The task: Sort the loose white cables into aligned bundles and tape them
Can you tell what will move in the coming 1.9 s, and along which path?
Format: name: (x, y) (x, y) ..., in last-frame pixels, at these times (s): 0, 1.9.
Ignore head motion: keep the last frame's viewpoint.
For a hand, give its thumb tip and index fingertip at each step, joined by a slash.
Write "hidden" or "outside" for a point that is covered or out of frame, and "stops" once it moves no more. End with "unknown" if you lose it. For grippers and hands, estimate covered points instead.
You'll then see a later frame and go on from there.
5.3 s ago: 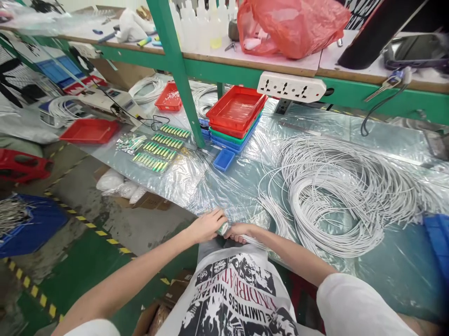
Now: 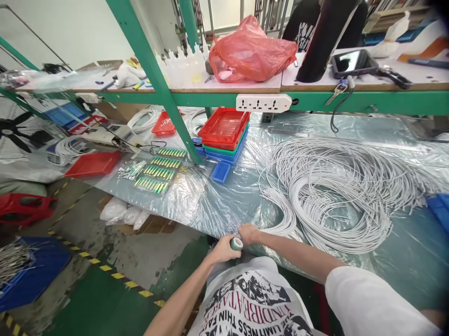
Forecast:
small roll of tape: (237, 244) (227, 208)
left hand: (238, 253)/(239, 246) (233, 210)/(230, 205)

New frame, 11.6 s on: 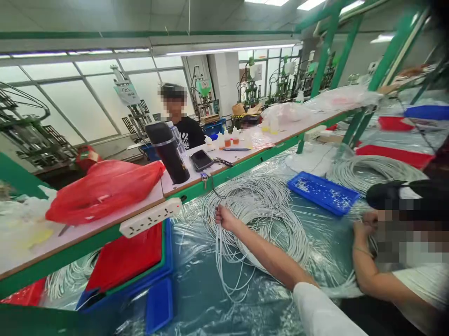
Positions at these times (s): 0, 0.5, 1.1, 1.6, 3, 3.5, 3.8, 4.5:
thin bunch of white cables: (220, 257) outside outside outside outside outside outside outside
right hand: (213, 201)/(211, 206) (214, 278)/(224, 286) outside unknown

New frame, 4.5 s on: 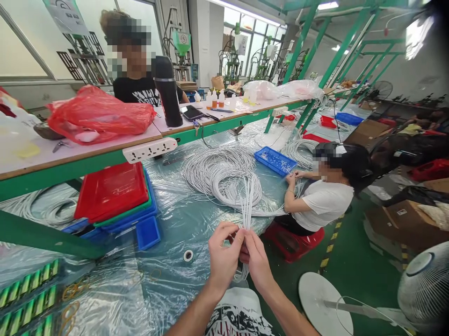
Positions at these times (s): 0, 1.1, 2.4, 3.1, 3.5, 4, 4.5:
thin bunch of white cables: (246, 238) (253, 242) (242, 238) (241, 239) (242, 245) (246, 250) (243, 267)
left hand: (243, 229)/(244, 232) (253, 223)/(251, 229) (236, 194)/(233, 205) (234, 197)/(234, 209) (226, 197)/(230, 213) (225, 201)/(228, 218) (188, 211)/(196, 221)
right hand: (245, 231)/(238, 234) (249, 248)/(242, 250) (243, 251)/(238, 258) (242, 251)/(237, 258) unknown

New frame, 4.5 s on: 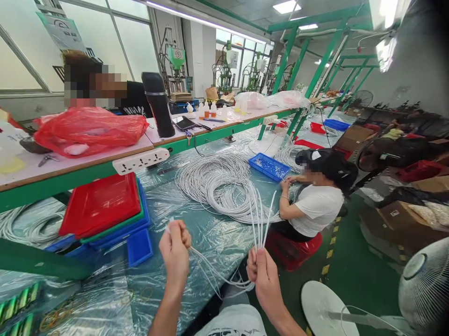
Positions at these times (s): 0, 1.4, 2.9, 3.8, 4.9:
thin bunch of white cables: (235, 282) (255, 275) (244, 249) (237, 244) (233, 243)
left hand: (177, 224)/(186, 234) (223, 227)/(230, 232) (244, 224)/(241, 243) (230, 214)/(236, 222) (227, 216)/(234, 227)
right hand: (258, 248)/(254, 265) (258, 231)/(254, 246) (244, 227)/(241, 241) (238, 239)/(234, 255) (231, 241)/(234, 259)

